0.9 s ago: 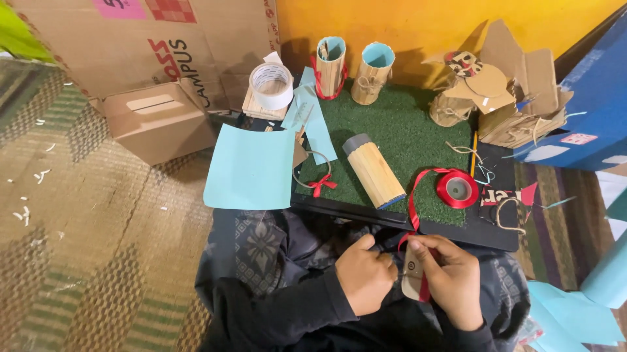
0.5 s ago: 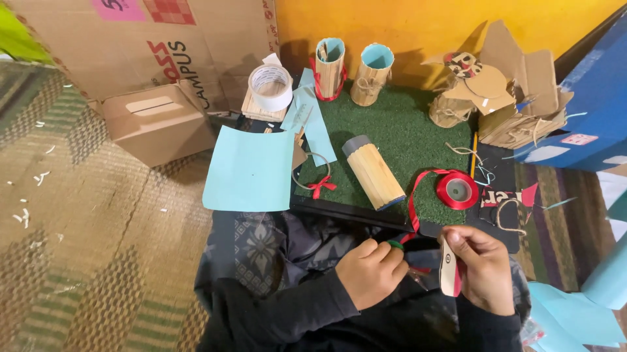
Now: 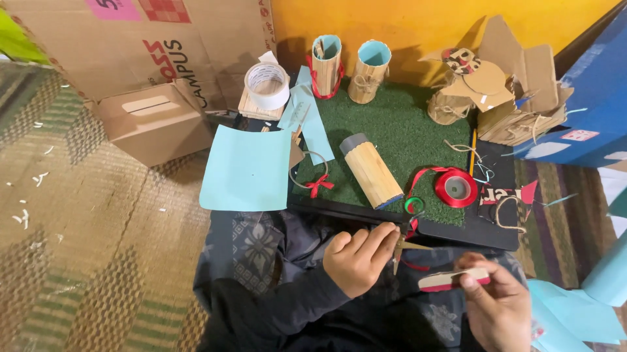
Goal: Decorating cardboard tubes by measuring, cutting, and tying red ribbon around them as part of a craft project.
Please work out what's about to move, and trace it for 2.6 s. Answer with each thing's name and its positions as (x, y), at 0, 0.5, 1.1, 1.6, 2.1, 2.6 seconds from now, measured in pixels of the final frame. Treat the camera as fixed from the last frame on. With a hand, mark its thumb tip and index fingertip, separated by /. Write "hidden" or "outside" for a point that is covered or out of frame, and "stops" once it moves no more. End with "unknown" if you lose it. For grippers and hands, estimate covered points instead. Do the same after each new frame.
small cardboard piece with red stripe: (454, 280) (409, 272) (418, 270) (434, 266) (431, 261) (426, 255)
green-handled scissors: (402, 241) (401, 237) (384, 244) (376, 237) stops
left hand: (385, 238)/(391, 224) (383, 237)/(386, 224) (390, 246)/(386, 247) (389, 239)/(385, 244) stops
right hand: (468, 285)/(473, 267) (409, 263)/(416, 254) (411, 264)/(415, 252) (429, 269)/(466, 245) (425, 258)/(460, 252) (421, 250)/(449, 253)

